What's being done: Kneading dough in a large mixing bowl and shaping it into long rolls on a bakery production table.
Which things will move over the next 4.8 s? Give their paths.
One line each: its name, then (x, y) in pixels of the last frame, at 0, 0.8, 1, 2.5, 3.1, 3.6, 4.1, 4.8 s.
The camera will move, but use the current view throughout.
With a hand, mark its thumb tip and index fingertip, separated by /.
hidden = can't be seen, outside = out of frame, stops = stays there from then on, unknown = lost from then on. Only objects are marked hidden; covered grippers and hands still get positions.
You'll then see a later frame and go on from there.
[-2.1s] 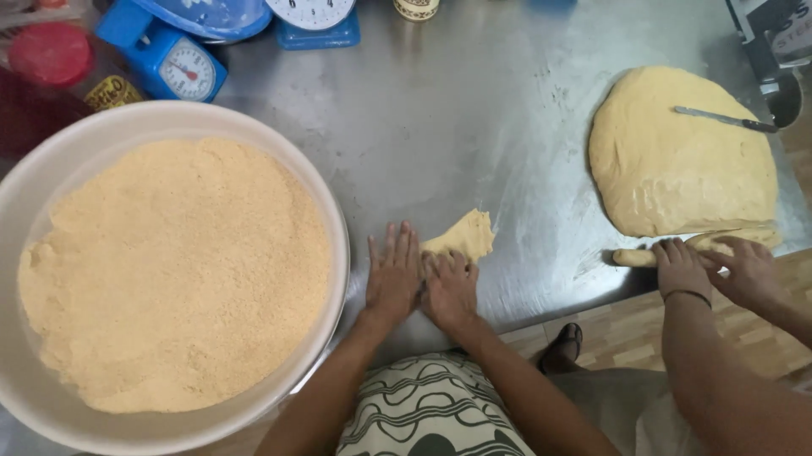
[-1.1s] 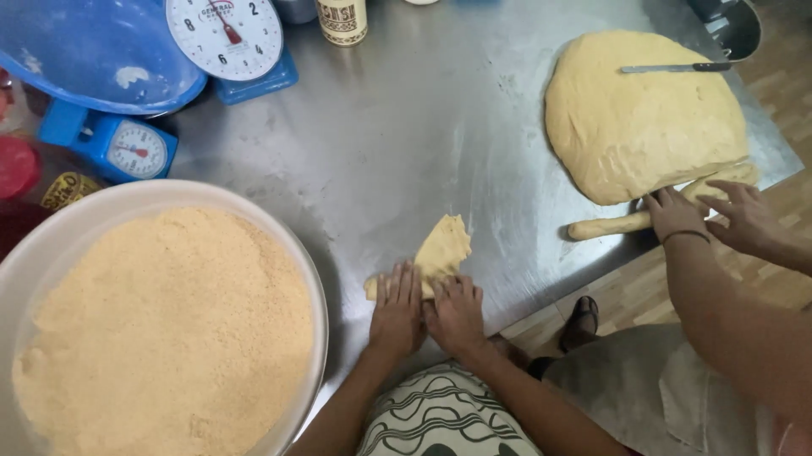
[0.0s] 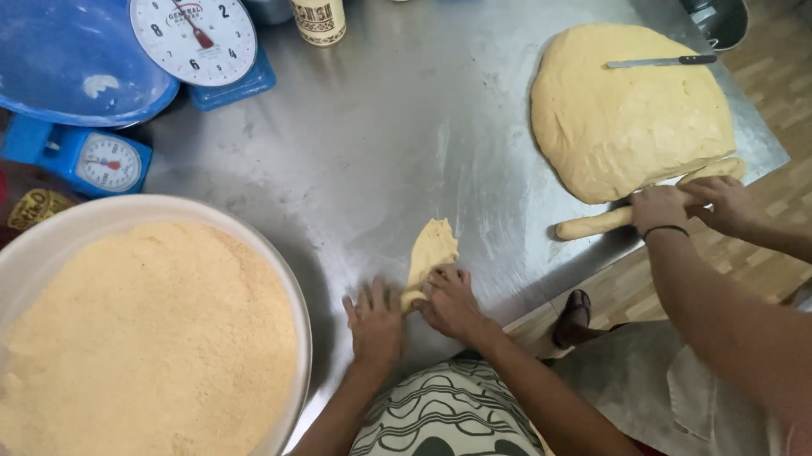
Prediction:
short dough roll: (421, 275) (425, 258) (421, 256) (402, 262) (415, 247) (401, 237) (391, 230) (407, 269)
left hand: (396, 315)/(394, 289) (435, 292)/(423, 228) (444, 316)/(419, 250) (451, 280)/(436, 222) (448, 258)/(427, 209) (409, 221)/(385, 201) (395, 248)/(368, 225) (417, 283)/(392, 261)
right hand: (413, 304)/(423, 293) (441, 277)/(432, 252) (445, 274)/(435, 254) (449, 263)/(443, 235) (449, 250)/(436, 216) (411, 219)/(400, 184) (435, 195)/(428, 168) (418, 275)/(406, 246)

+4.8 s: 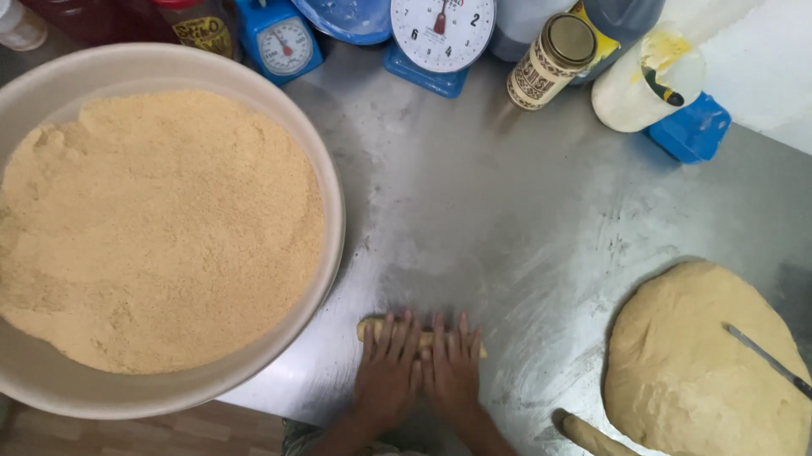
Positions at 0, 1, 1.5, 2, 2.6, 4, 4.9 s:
short dough roll: (422, 339) (400, 395) (363, 390) hidden (305, 450) outside outside
long dough roll: (603, 442) (603, 442) (603, 442) (603, 442) (603, 442) (210, 279) (97, 244)
left hand: (421, 360)/(418, 322) (387, 377)/(399, 334) (278, 449)/(295, 421) outside/(184, 443) outside (145, 163)/(147, 169) (84, 190)/(86, 166)
right hand: (425, 352)/(438, 318) (414, 362)/(427, 324) (394, 316)/(421, 288) (382, 418)/(292, 397) (374, 394)/(379, 384) (148, 145)/(202, 160) (187, 186)/(262, 207)

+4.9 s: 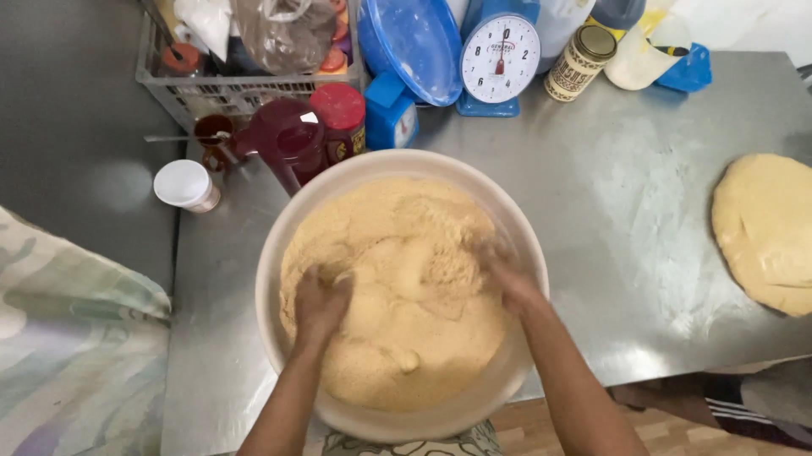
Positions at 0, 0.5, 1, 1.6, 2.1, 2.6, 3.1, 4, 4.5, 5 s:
short dough roll: (409, 269) (412, 248) (380, 250) (380, 250) (380, 250) (422, 249) (373, 253) (517, 245) (637, 214) (610, 275)
large bowl of breadcrumbs: (402, 295) (402, 295) (402, 295) (402, 295) (402, 295) (402, 295) (402, 295) (430, 294) (581, 288) (634, 295)
long dough roll: (362, 323) (370, 293) (378, 265) (365, 283) (578, 303) stops
left hand: (361, 280)/(333, 269) (421, 245)/(393, 242) (397, 272)/(373, 278) (387, 249)/(355, 252) (352, 282)/(325, 263) (410, 267)/(403, 246) (378, 254)/(363, 236) (339, 268)/(305, 249) (501, 269)/(465, 249) (570, 277)/(577, 238)
right hand: (466, 237)/(480, 240) (457, 249)/(460, 248) (429, 265)/(427, 266) (434, 212)/(454, 215) (472, 250)/(475, 238) (457, 228)/(464, 205) (466, 257)/(459, 246) (474, 245)/(478, 246) (599, 228)/(599, 230) (666, 247)/(661, 254)

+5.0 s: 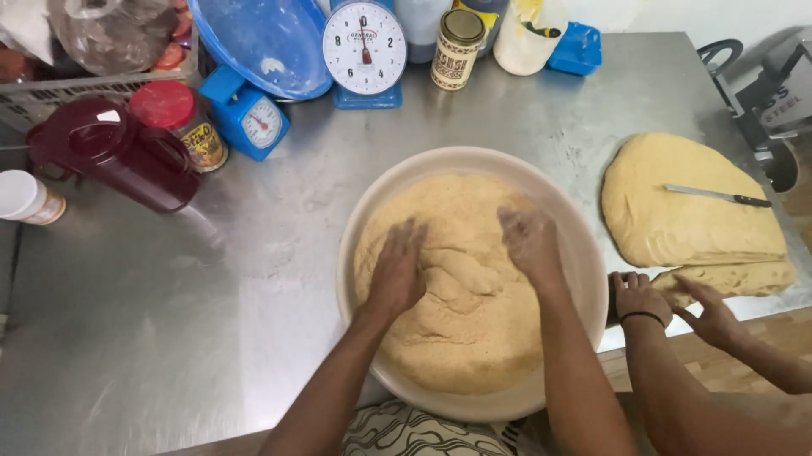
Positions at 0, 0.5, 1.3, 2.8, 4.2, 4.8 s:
short dough roll: (457, 266) (442, 248) (274, 248) stops
long dough roll: (444, 301) (444, 301) (444, 301) (425, 239) (202, 289) (202, 289)
left hand: (416, 271)/(423, 230) (420, 269)/(411, 245) (309, 320)/(311, 294) (434, 247)/(413, 227) (279, 334)/(270, 309) (403, 209)/(418, 227)
right hand: (492, 234)/(493, 241) (449, 256)/(462, 239) (450, 239)/(453, 222) (430, 293)/(466, 227) (411, 259)/(409, 256) (544, 250)/(549, 227)

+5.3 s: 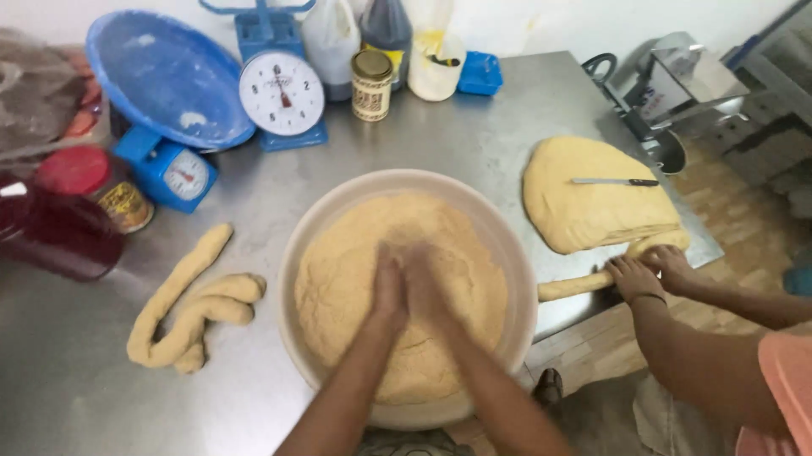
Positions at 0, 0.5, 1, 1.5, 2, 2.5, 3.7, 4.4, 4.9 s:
left hand: (367, 246)/(388, 252) (357, 301)/(344, 257) (348, 302)/(358, 298) (331, 317)/(312, 263) (346, 315)/(338, 264) (347, 314)/(339, 268) (347, 314)/(340, 275) (348, 314)/(345, 277) (350, 315)/(346, 279)
right hand: (426, 248)/(424, 235) (433, 336)/(446, 303) (415, 357)/(434, 332) (412, 369)/(429, 337) (423, 368)/(437, 339) (410, 383)/(419, 356) stops

